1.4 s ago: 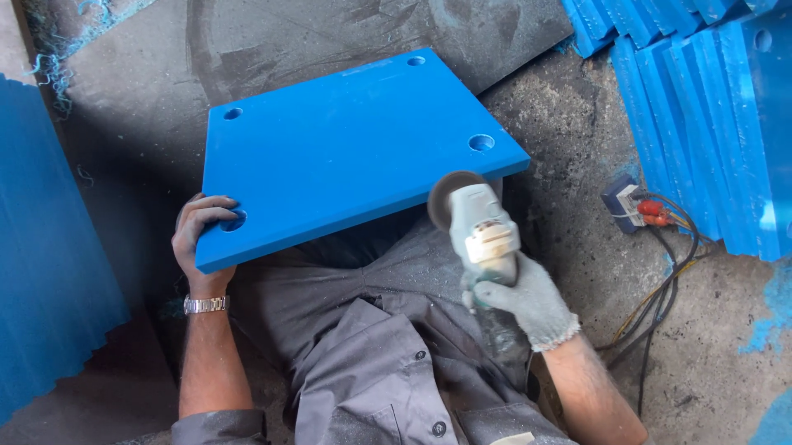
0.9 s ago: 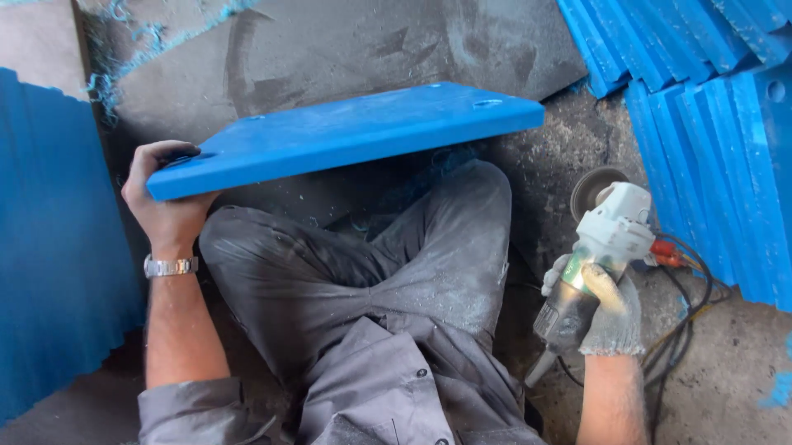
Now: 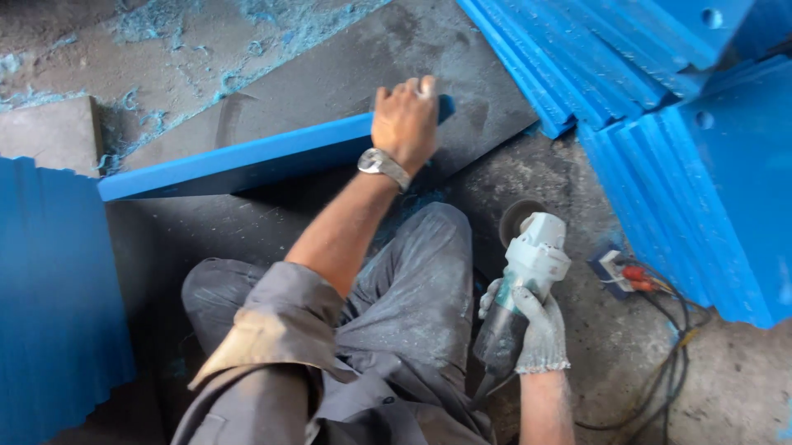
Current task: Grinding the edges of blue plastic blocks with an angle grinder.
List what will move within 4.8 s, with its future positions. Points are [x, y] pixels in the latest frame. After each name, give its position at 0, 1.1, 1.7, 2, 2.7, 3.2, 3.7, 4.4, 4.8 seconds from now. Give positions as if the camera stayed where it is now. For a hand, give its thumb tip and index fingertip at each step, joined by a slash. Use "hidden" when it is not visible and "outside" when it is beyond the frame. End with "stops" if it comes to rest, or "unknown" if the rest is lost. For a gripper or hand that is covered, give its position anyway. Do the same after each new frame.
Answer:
blue plastic block with corner holes: [278, 158] [269, 180] [289, 206] [287, 212] [288, 212] [302, 213] [309, 213] [291, 221] [254, 166]
angle grinder: [522, 284] [487, 280] [455, 291] [270, 364] [382, 320] [407, 316] [488, 296] [510, 286] [505, 287]
left hand: [420, 114]/[424, 91] [175, 241]/[140, 221] [210, 266]/[177, 256] [219, 273]/[188, 252] [219, 275]/[200, 261] [225, 285]/[210, 264] [227, 285]/[215, 265] [240, 301]/[214, 277] [168, 206]/[88, 191]
right hand: [515, 293]/[508, 269] [470, 310]/[468, 265] [438, 323]/[433, 285] [267, 428]/[272, 362] [368, 361]/[370, 319] [389, 371]/[394, 324] [476, 318]/[466, 289] [511, 318]/[497, 273] [502, 312]/[491, 280]

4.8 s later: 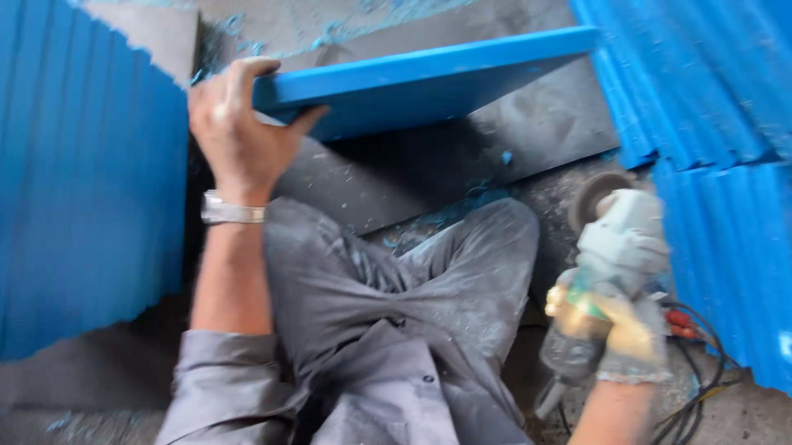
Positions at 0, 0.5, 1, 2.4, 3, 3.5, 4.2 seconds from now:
blue plastic block with corner holes: [415, 87] [402, 69] [433, 39] [421, 127] [425, 138] [432, 138] [392, 100]
angle grinder: [603, 272] [592, 272] [592, 286] [308, 228] [531, 210] [655, 247] [599, 254]
left hand: [325, 105]/[278, 67] [545, 30]/outside outside [311, 152]/[295, 140] [328, 175]/[302, 150] [317, 171]/[299, 157] [531, 81]/[589, 47]
right hand: [598, 292]/[583, 264] [584, 284]/[574, 259] [585, 290]/[577, 264] [292, 259]/[309, 233] [512, 225]/[510, 209] [662, 272]/[637, 230] [574, 274]/[619, 256]

